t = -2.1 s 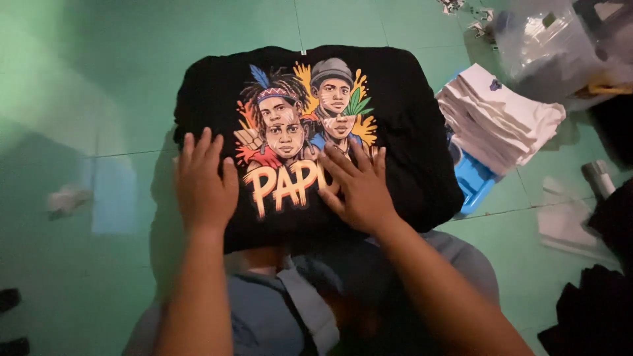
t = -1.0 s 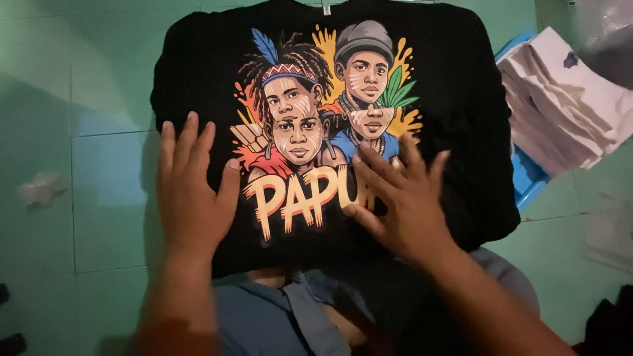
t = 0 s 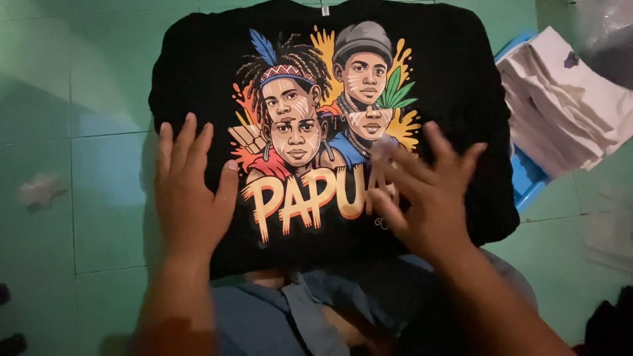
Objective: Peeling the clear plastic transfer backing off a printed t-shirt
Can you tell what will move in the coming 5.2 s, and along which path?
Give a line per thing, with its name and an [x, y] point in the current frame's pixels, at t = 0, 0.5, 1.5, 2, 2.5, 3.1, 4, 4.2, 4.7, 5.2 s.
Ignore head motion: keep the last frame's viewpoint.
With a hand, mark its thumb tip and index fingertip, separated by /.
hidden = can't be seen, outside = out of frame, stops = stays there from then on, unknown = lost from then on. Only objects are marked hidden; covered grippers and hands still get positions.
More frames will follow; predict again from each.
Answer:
left hand: [230, 168]/[210, 129] [229, 169]/[208, 132] [230, 176]/[210, 143] [231, 175]/[215, 142] [237, 176]/[229, 143] [258, 238]/[246, 157] [270, 228]/[245, 159] stops
right hand: [372, 194]/[374, 156] [397, 172]/[399, 149] [400, 179]/[401, 162] [376, 188]/[386, 163] [244, 252]/[243, 199] [283, 257]/[256, 198] [281, 258]/[258, 195] [282, 254]/[265, 196] [282, 244]/[277, 189] [296, 238]/[288, 192]

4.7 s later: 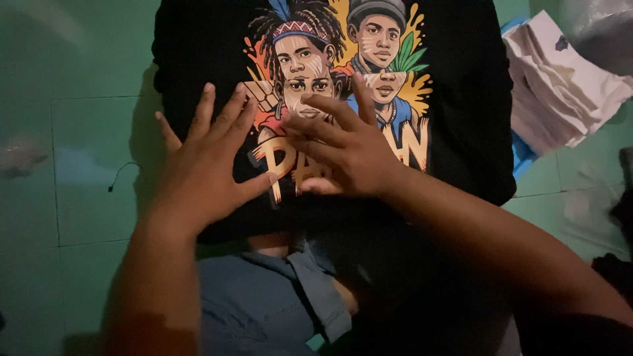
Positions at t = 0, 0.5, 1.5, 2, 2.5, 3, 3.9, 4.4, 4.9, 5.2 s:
left hand: [272, 176]/[250, 106] [274, 176]/[251, 101] [270, 186]/[250, 105] [269, 189]/[249, 108] [264, 193]/[247, 109] stops
right hand: [293, 189]/[286, 134] [305, 185]/[296, 139] [314, 173]/[310, 130] [317, 176]/[310, 133] [319, 174]/[314, 132] [326, 174]/[320, 139] [341, 171]/[336, 134] [341, 176]/[334, 131] [351, 171]/[344, 135] [353, 174]/[345, 135]

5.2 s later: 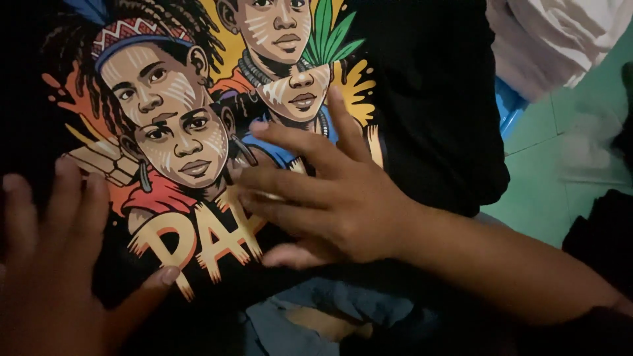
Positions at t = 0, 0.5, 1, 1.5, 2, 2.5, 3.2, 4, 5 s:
left hand: [171, 276]/[94, 182] [171, 276]/[93, 180] [172, 274]/[90, 182] [160, 283]/[79, 186] [164, 277]/[89, 180] [160, 266]/[92, 167] [166, 267]/[78, 186] [161, 250]/[87, 174] [97, 248]/[71, 186]
right hand: [256, 265]/[239, 197] [263, 258]/[253, 196] [275, 240]/[268, 190] [277, 216]/[269, 179] [283, 203]/[273, 165] [315, 179]/[312, 147] [332, 185]/[329, 158] [341, 178]/[344, 136] [174, 313]/[144, 240]

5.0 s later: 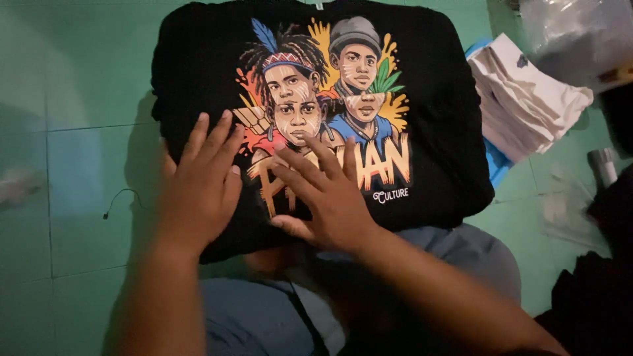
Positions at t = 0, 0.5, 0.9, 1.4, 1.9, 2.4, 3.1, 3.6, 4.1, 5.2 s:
left hand: [234, 170]/[239, 128] [236, 172]/[241, 129] [237, 173]/[241, 130] [237, 174]/[241, 130] [247, 175]/[243, 130] [250, 175]/[242, 130] [251, 176]/[242, 130] [252, 176]/[243, 129] [252, 176]/[242, 130] [254, 181]/[244, 130]
right hand: [271, 220]/[273, 163] [260, 231]/[258, 174] [261, 228]/[257, 179] [278, 220]/[274, 180] [288, 216]/[286, 173] [294, 222]/[297, 173] [295, 228]/[296, 173] [278, 229]/[277, 165] [277, 224]/[279, 165] [276, 220]/[279, 159]

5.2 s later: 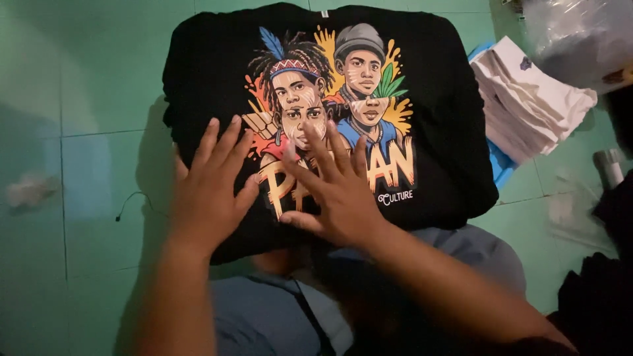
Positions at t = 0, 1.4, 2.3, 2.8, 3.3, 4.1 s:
right hand: [280, 218]/[283, 158] [278, 210]/[285, 163] [285, 206]/[283, 162] [283, 215]/[280, 167] [287, 220]/[285, 170] [310, 216]/[309, 161]

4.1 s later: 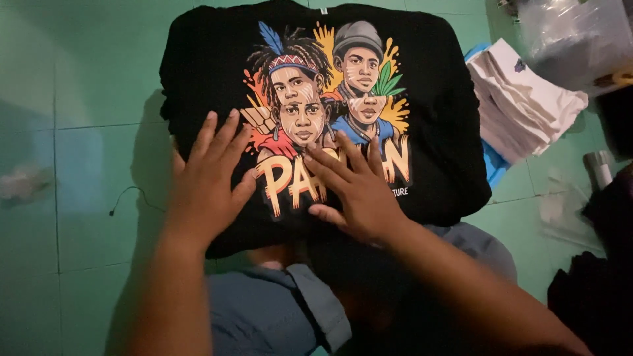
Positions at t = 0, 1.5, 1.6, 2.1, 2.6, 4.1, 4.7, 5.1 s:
left hand: [253, 174]/[247, 128] [252, 176]/[244, 127] [252, 174]/[244, 125] [250, 174]/[244, 128] [252, 174]/[244, 126] [249, 168]/[245, 127] [249, 192]/[228, 155] [239, 195]/[225, 162]
right hand: [307, 211]/[307, 157] [328, 204]/[338, 151] [340, 201]/[365, 144] [341, 197]/[352, 153] [335, 197]/[349, 147] [358, 187]/[362, 148] [364, 192]/[371, 151] [367, 181]/[373, 144]

